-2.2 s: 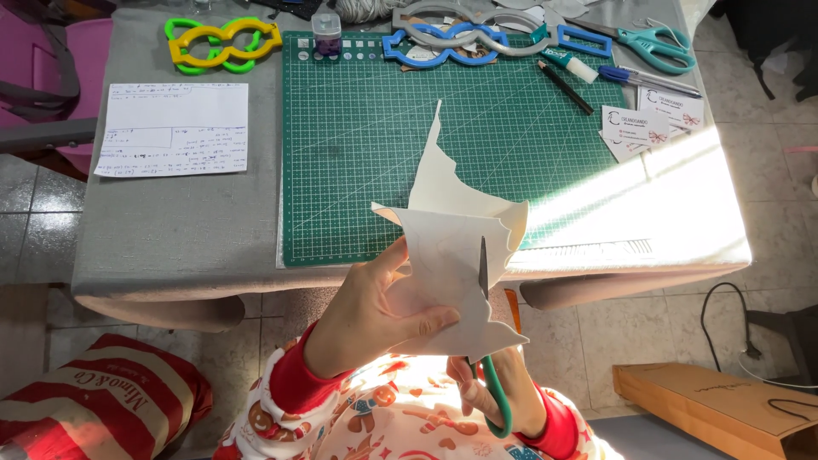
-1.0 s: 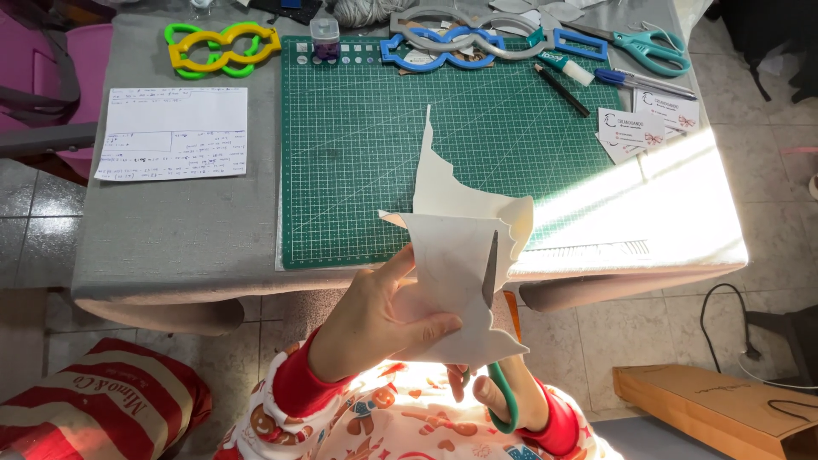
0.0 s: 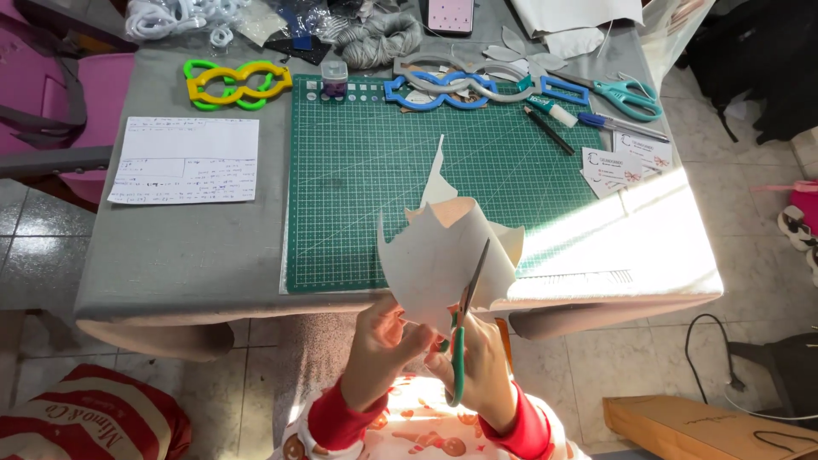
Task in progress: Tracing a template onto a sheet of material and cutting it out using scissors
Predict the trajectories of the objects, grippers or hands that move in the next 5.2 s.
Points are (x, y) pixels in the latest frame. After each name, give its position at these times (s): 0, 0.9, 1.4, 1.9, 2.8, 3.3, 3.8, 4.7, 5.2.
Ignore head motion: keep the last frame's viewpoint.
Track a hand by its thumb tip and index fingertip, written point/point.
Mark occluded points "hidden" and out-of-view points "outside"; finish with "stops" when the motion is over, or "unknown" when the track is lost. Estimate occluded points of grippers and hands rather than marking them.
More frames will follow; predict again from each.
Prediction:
green-handled scissors: (461, 322) (449, 330) (438, 328) (429, 323) (441, 326) (436, 329) (436, 331) (446, 336) (449, 335)
white sheet of material: (447, 253) (436, 238) (427, 238) (426, 233) (424, 239) (419, 244) stops
left hand: (431, 330)/(436, 306) (403, 290)/(393, 243) (389, 287)/(386, 226) (412, 280)/(417, 264) (406, 287)/(412, 286) (395, 292)/(405, 312) (392, 295)/(375, 330) (395, 302)/(347, 337) (399, 304)/(343, 343)
right hand: (429, 358)/(437, 326) (441, 375)/(444, 369) (441, 377)/(430, 376) (408, 364)/(418, 354) (441, 364)/(431, 377) (446, 376)/(437, 379) (449, 384)/(444, 381) (456, 394)/(464, 381) (460, 397)/(469, 383)

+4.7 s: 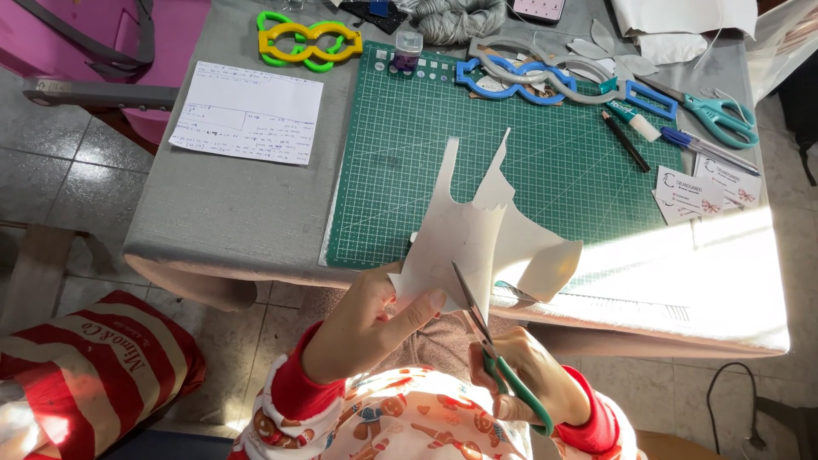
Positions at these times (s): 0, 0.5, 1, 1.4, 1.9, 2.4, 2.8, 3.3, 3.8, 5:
white sheet of material: (476, 243) (477, 243) (485, 242) (487, 243) (488, 243) (491, 241) (489, 244) stops
left hand: (441, 298)/(384, 324) (444, 301)/(379, 329) (451, 297)/(449, 314) (450, 296)/(428, 323) (451, 299)/(433, 332) (454, 304)/(387, 324) (454, 307)/(399, 335) (460, 303)/(454, 314) (461, 308)/(418, 335) (457, 307)/(391, 321)
right hand: (494, 408)/(496, 391) (497, 412)/(501, 395) (497, 403)/(498, 387) (490, 391)/(492, 375) (497, 396)/(501, 380) (499, 394)/(495, 373) (502, 400)/(508, 379) (509, 399)/(501, 371) (505, 397)/(507, 365) (496, 391)/(511, 367)

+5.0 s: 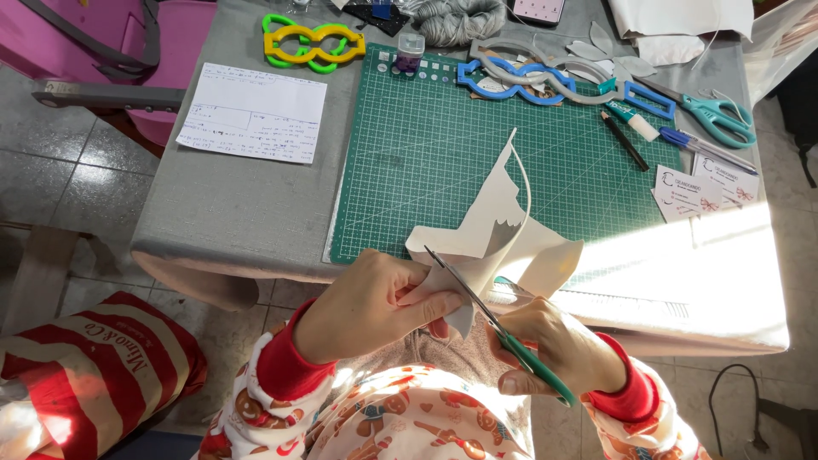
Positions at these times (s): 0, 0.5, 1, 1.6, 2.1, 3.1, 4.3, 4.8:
green-handled scissors: (500, 330) (492, 330) (462, 337) (459, 337) (462, 346) (466, 350) stops
left hand: (459, 304)/(395, 318) (449, 294)/(423, 316) (430, 301)/(428, 316) (443, 312)/(433, 328) (443, 318)/(431, 338) (452, 305)/(454, 299) (450, 313)/(452, 308) (453, 314)/(455, 302)
right hand: (499, 387)/(513, 364) (492, 387)/(511, 369) (463, 391)/(470, 386) (474, 399)/(452, 378) (469, 406)/(455, 390) (460, 399)/(455, 386) (457, 398)/(452, 390) (450, 396)/(449, 389)

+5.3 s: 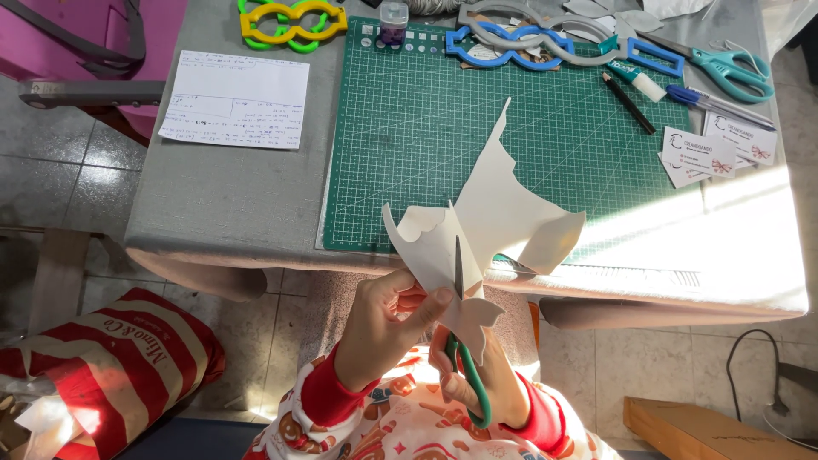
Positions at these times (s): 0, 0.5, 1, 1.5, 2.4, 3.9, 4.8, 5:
green-handled scissors: (459, 332) (481, 328) (479, 324) (481, 329) (482, 330) (478, 335) stops
left hand: (449, 297)/(455, 293) (451, 268)/(455, 234) (447, 280)/(457, 265) (462, 289)/(455, 232) (459, 301)/(453, 246) (459, 289)/(442, 307) (456, 295)/(436, 319) (454, 298)/(451, 309)
right hand: (441, 374)/(447, 372) (471, 381)/(465, 371) (480, 377)/(462, 379) (482, 379)/(458, 371) (477, 373)/(470, 380) (468, 379)/(472, 382) (478, 382)/(478, 379) (480, 387)/(485, 383)

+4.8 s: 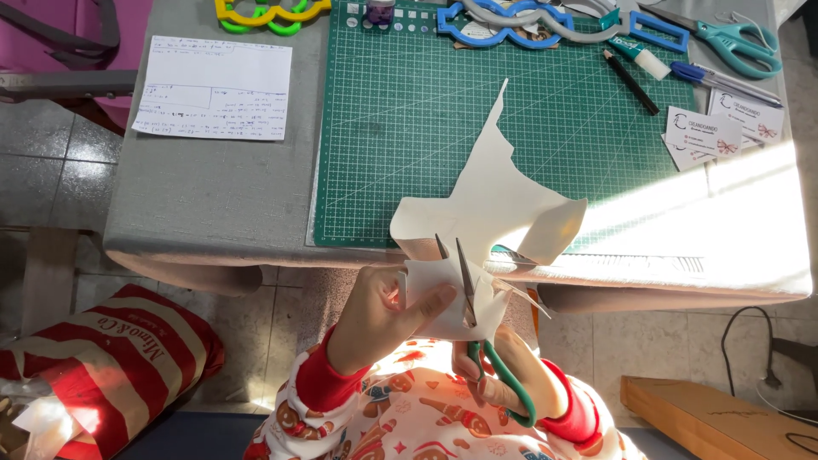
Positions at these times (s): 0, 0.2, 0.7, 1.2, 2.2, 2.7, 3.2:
green-handled scissors: (474, 332) (475, 332) (480, 340) (480, 342) (584, 403) (541, 202) (536, 189)
white sheet of material: (476, 233) (475, 232) (470, 233) (468, 234) (452, 233) (465, 227) (448, 211)
left hand: (453, 293)/(433, 317) (451, 296)/(449, 306) (447, 302)/(450, 315) (443, 306)/(438, 325) (372, 250)/(321, 292) (454, 221)/(450, 229) (324, 188)/(396, 205)
right hand: (478, 384)/(478, 377) (480, 389)/(485, 381) (483, 402)/(474, 376) (484, 407)/(490, 387) (551, 429)/(555, 408) (477, 265)/(514, 255) (458, 232)/(503, 229)

